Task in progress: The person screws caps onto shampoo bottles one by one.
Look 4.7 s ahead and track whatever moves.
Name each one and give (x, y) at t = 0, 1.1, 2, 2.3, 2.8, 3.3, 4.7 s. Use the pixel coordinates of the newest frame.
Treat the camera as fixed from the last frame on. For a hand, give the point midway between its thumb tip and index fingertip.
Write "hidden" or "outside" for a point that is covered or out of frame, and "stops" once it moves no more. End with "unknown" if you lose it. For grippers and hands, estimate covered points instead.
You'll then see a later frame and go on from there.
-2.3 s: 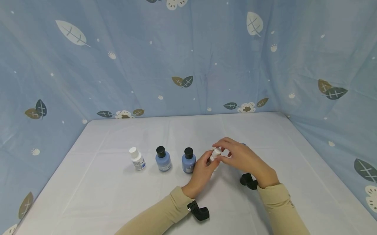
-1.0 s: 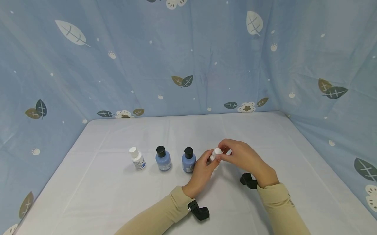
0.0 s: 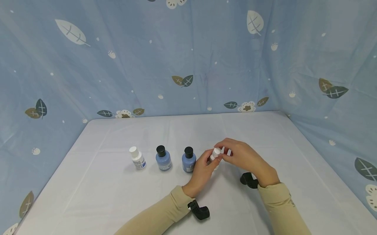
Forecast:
right hand: (217, 154) (215, 153) (215, 154) (216, 154) (214, 152) (216, 153) (222, 145)

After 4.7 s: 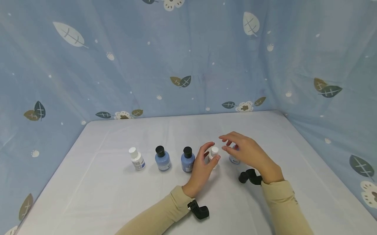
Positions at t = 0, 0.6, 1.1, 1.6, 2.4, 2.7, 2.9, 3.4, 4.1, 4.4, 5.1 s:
black bottle cap: (242, 178) (242, 178) (242, 178) (242, 177) (251, 160) (255, 151) (253, 149) (244, 145) (240, 148) stops
left hand: (215, 150) (224, 154) (241, 149) (241, 145) (242, 150) (244, 151) (245, 151) (245, 153) stops
right hand: (221, 145) (241, 139) (245, 163) (241, 176) (251, 159) (255, 149) (256, 148) (246, 146) (243, 150) stops

